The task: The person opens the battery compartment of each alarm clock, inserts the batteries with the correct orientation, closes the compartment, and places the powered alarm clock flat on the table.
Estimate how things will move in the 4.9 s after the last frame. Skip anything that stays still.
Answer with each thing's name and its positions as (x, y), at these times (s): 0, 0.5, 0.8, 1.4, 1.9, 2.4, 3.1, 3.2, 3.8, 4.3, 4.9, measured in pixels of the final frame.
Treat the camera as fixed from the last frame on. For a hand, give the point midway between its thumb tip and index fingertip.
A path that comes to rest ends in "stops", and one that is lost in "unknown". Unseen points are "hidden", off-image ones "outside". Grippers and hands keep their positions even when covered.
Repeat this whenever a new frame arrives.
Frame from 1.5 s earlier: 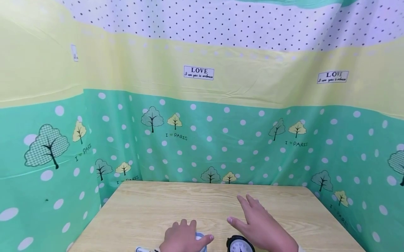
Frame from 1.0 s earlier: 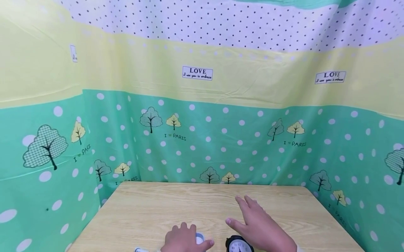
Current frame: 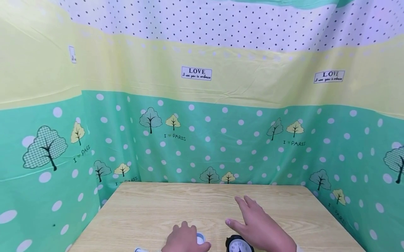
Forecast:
light blue alarm clock: (198, 242) (197, 241) (198, 239) (199, 237) (199, 236) stops
left hand: (198, 245) (197, 241) (197, 237) (198, 227) stops
right hand: (229, 211) (228, 211) (227, 213) (224, 220) (220, 223) (215, 231) (207, 243) (207, 244) (202, 248) (201, 244) (201, 240)

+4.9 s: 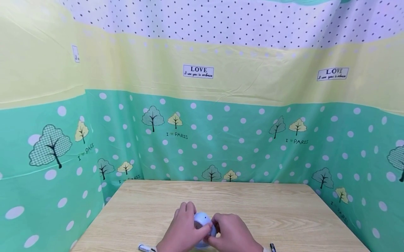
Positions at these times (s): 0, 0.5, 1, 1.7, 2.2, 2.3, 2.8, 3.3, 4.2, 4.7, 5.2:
light blue alarm clock: (203, 230) (202, 230) (201, 232) (199, 237) (198, 239) stops
left hand: (202, 222) (200, 227) (199, 231) (198, 236) (197, 238) (197, 239) (196, 245) stops
right hand: (203, 237) (205, 237) (205, 240) (204, 245) (199, 249) (200, 249) (199, 251) (204, 251) (205, 248) (204, 249) (205, 245)

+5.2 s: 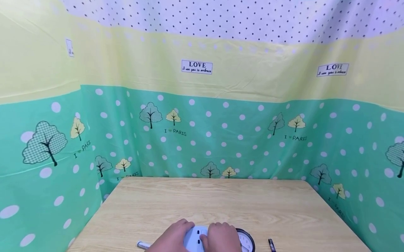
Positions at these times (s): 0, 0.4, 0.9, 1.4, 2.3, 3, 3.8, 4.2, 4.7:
light blue battery cover: (205, 232) (205, 232) (205, 232) (205, 232) (205, 232) (205, 239) (205, 240) (210, 241) (210, 246)
left hand: (194, 243) (194, 248) (191, 251) stops

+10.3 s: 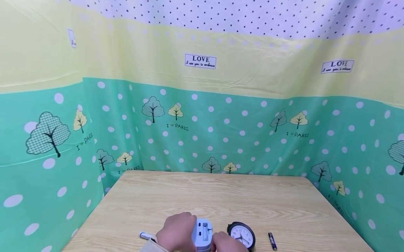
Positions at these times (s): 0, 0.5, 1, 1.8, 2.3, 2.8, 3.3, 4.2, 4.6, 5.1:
left hand: (191, 244) (191, 243) (194, 243) (188, 239) (166, 236) (154, 234) (147, 237) (144, 244) (143, 244) (145, 242)
right hand: outside (202, 238) (201, 237) (200, 241) stops

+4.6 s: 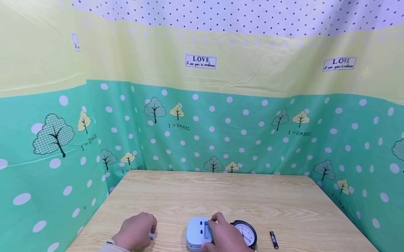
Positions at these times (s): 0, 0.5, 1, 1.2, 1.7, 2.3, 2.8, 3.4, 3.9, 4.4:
white battery: (151, 235) (152, 236) (156, 233) (165, 233) (184, 229) (192, 228) (213, 238) (203, 223) (205, 220) (206, 219)
left hand: (145, 242) (148, 239) (154, 236) (162, 237) (182, 235) (191, 233) (216, 236) (204, 230) (206, 226) (205, 224)

